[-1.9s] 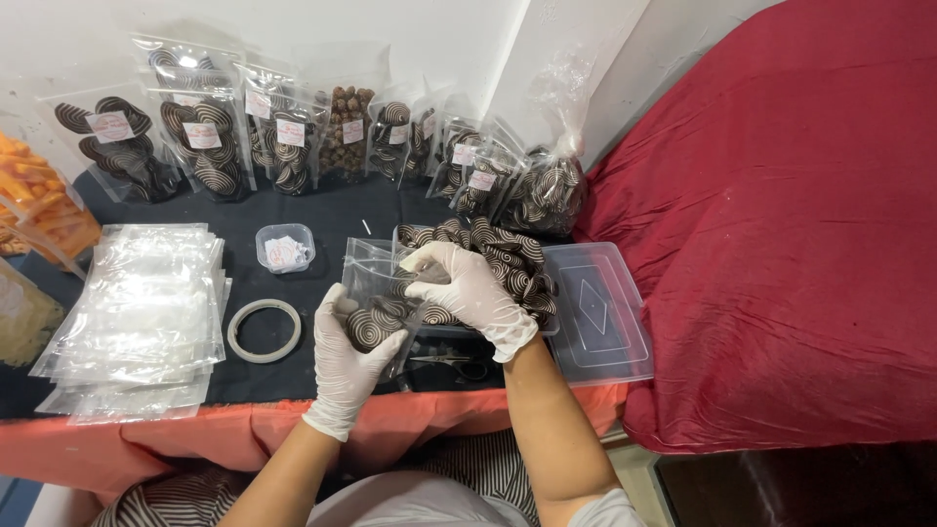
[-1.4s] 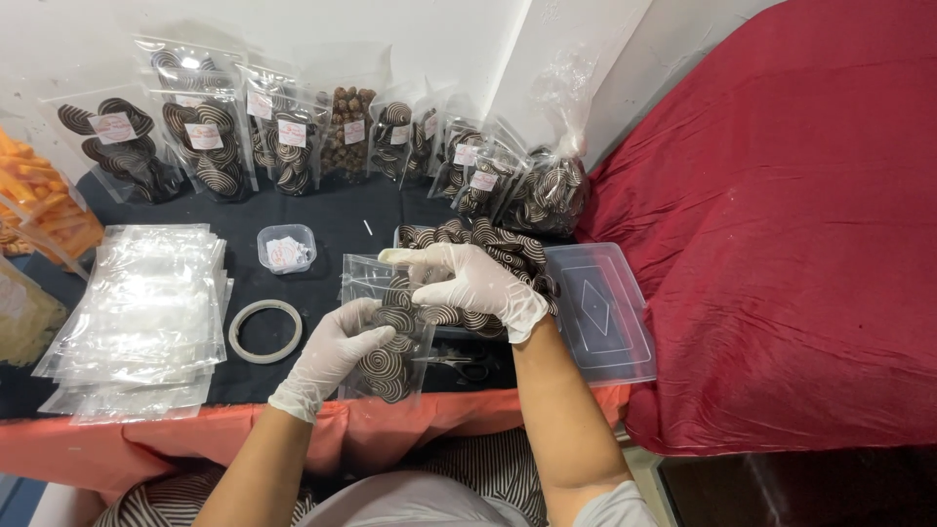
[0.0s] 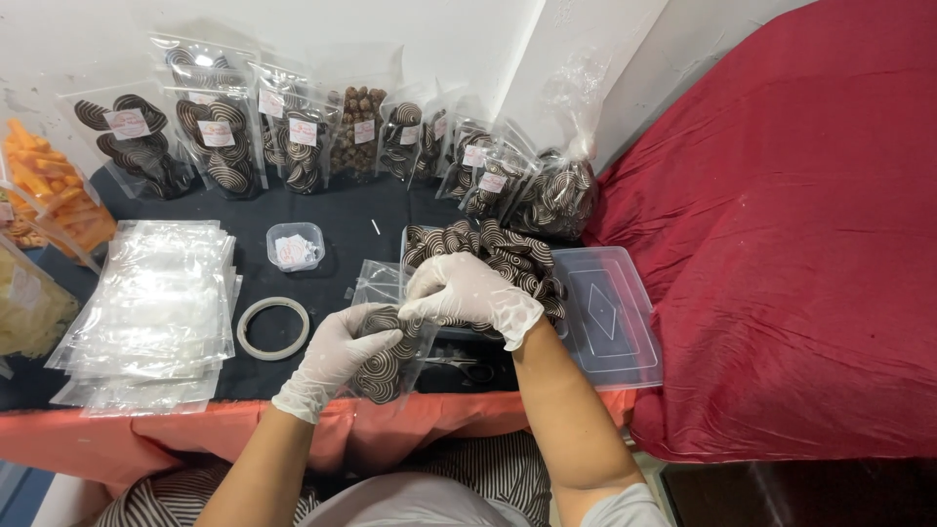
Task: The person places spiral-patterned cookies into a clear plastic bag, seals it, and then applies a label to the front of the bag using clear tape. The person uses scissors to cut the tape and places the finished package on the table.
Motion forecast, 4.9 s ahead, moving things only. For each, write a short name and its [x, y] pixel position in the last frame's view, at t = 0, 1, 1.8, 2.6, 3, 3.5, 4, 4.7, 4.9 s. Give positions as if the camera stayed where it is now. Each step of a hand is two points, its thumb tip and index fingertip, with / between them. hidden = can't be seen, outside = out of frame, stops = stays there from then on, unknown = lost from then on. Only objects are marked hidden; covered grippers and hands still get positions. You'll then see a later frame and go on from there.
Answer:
clear zip bag of spiral cookies: [388, 337] [373, 323] [365, 327] [385, 335] stops
spiral-patterned cookie: hidden hidden hidden [422, 267] [418, 290] [407, 307] [394, 305] [385, 306] hidden
left hand: [410, 339]/[408, 311] [391, 318]/[379, 294] [386, 321]/[371, 292] [404, 336]/[395, 305] [400, 340]/[388, 310] [400, 337]/[390, 305] [415, 335]/[403, 302] [405, 325]/[395, 294] [384, 300]/[385, 282]
right hand: [400, 318]/[409, 312] [470, 235]/[468, 220] [423, 293]/[428, 285] [433, 263]/[434, 240] [415, 285]/[411, 271] [418, 301]/[416, 290] [411, 300]/[396, 288] [391, 299]/[383, 283] [389, 295]/[385, 278]

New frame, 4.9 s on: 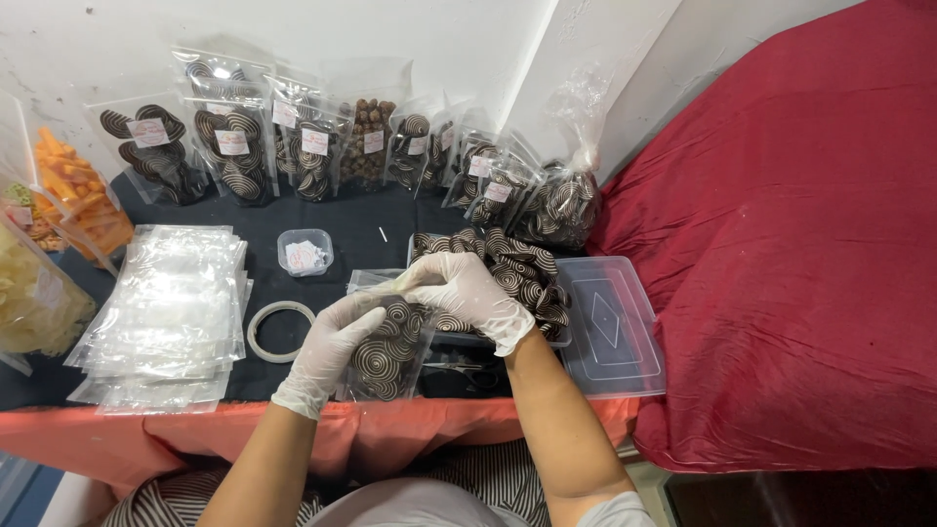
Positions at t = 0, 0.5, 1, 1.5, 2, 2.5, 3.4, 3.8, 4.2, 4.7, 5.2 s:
left hand: [392, 304]/[392, 287] [378, 288]/[378, 280] [398, 292]/[395, 279] [369, 289]/[369, 280] [367, 295]/[370, 291] [373, 297]/[375, 295] [382, 308]/[380, 297] [377, 307]/[378, 298] [389, 312]/[383, 297] [389, 311]/[380, 297] [380, 300]/[374, 287]
right hand: [397, 299]/[393, 282] [396, 301]/[400, 252] [401, 307]/[401, 294] [405, 304]/[405, 290] [402, 306]/[405, 293] [393, 312]/[394, 292] [387, 307]/[389, 302] [388, 311]/[388, 305] [399, 310]/[392, 303] [391, 313]/[389, 306] [405, 301]/[405, 296]

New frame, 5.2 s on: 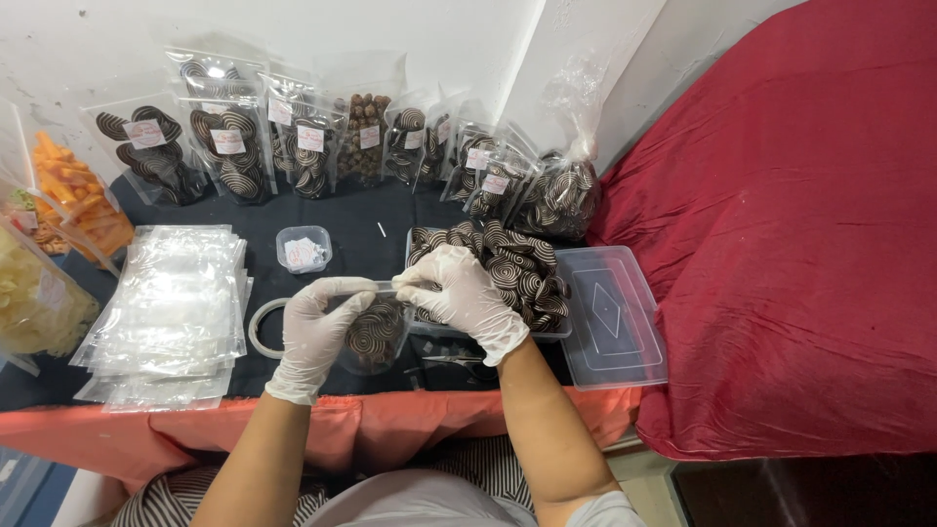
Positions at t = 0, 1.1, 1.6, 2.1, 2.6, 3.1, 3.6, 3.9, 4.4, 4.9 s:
clear zip bag of spiral cookies: [373, 328] [362, 316] [360, 321] [352, 308] [359, 271] [354, 296] [351, 295] [354, 297] [348, 290] [335, 296]
left hand: [377, 294]/[371, 280] [356, 279]/[347, 269] [361, 285]/[350, 276] [352, 273]/[341, 264] [298, 303]/[301, 286] [379, 366]/[339, 295] [379, 349]/[344, 297] [392, 354]/[347, 297] [381, 353]/[357, 307] [364, 359]/[358, 311]
right hand: [402, 294]/[402, 289] [397, 287]/[391, 252] [369, 287]/[369, 278] [391, 280]/[385, 255] [408, 224]/[405, 220] [387, 245]/[388, 242] [400, 250]/[408, 225] [417, 226]/[419, 209] [350, 224]/[341, 220] [296, 248]/[306, 238]

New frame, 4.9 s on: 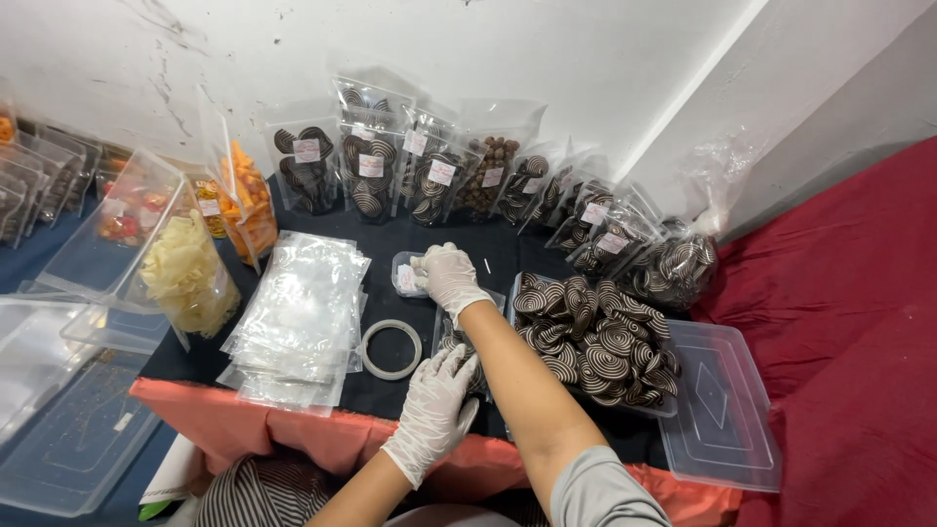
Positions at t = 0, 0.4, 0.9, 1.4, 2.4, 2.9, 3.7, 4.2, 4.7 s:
clear zip bag of spiral cookies: [457, 334] [447, 335] [466, 329] [484, 345] stops
roll of clear tape: [389, 348] [389, 348] [389, 348] [389, 348] [393, 344] [392, 343] [427, 341] [408, 358] [396, 363]
small white paper label with red writing: hidden hidden [453, 286] [464, 324] [467, 318] [471, 317] stops
left hand: [473, 401]/[477, 353] [473, 404]/[475, 356] [474, 399]/[477, 354] [464, 324]/[451, 301] [416, 353]/[416, 326] [402, 367]/[406, 328] [434, 378]/[439, 339] [429, 375]/[427, 337] [417, 385]/[418, 350]
right hand: [414, 276]/[424, 266] [406, 288]/[414, 279] [462, 282]/[458, 283] [468, 329]/[471, 312] [475, 309]/[475, 307] [474, 322]/[473, 307] [466, 337]/[471, 319] [460, 357]/[462, 338] [469, 386]/[469, 374]

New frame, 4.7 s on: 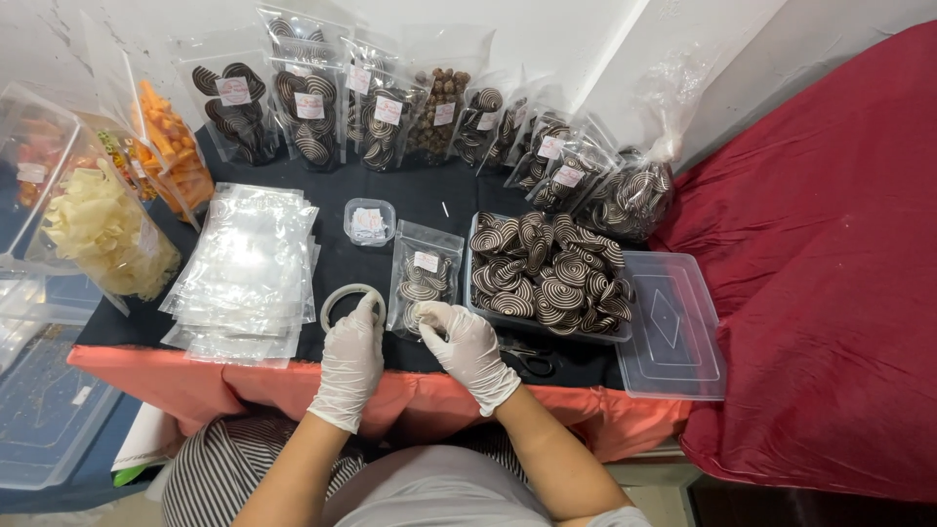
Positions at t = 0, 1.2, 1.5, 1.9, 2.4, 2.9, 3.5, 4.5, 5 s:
roll of clear tape: [353, 312] [346, 305] [355, 310] [368, 330] [364, 329] [382, 323] [364, 321] [365, 309] [375, 320]
black-handled scissors: [523, 354] [523, 354] [523, 354] [523, 354] [523, 354] [523, 354] [523, 354] [523, 354] [503, 348]
left hand: [376, 332]/[373, 297] [378, 296]/[381, 272] [372, 317]/[369, 284] [389, 335]/[396, 328] [412, 347]/[410, 340] [415, 333]/[415, 327] [385, 324]/[388, 318] [364, 263]/[369, 259] [370, 271]/[376, 270]
right hand: [422, 325]/[420, 313] [396, 293]/[391, 273] [404, 315]/[402, 292] [413, 355]/[413, 329] [421, 348]/[421, 309] [417, 326]/[408, 284] [404, 325]/[397, 281] [363, 329]/[385, 271] [503, 351]/[495, 336]

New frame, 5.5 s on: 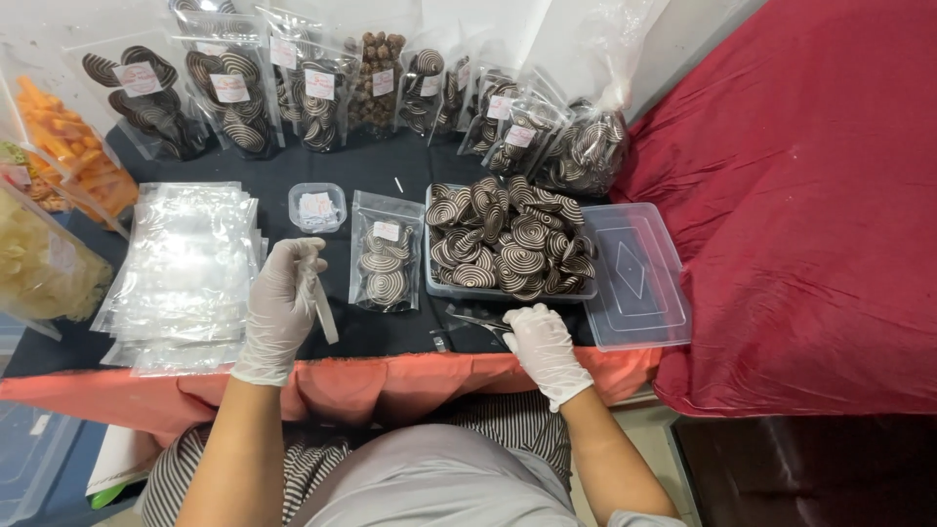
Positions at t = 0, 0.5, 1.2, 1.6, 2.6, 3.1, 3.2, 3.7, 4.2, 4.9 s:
roll of clear tape: [324, 309] [315, 311] [314, 320] [320, 322] [333, 338] stops
black-handled scissors: [490, 325] [409, 309] [367, 283] [373, 294] [456, 323] stops
left hand: [308, 258]/[317, 253] [306, 253]/[316, 250] [324, 259]/[331, 262] [341, 268]/[346, 268] [317, 288]/[326, 287] [318, 279]/[321, 275] [332, 276]/[332, 272] [379, 289]/[370, 278] [354, 281]/[361, 277] [375, 251]/[330, 234]
right hand: [507, 338]/[507, 324] [424, 333]/[423, 297] [381, 300]/[379, 276] [388, 310]/[391, 290] [473, 344]/[488, 329] [478, 314]/[475, 306] [454, 306]/[452, 287] [384, 286]/[417, 253] [386, 289]/[420, 247] [451, 284]/[481, 226]

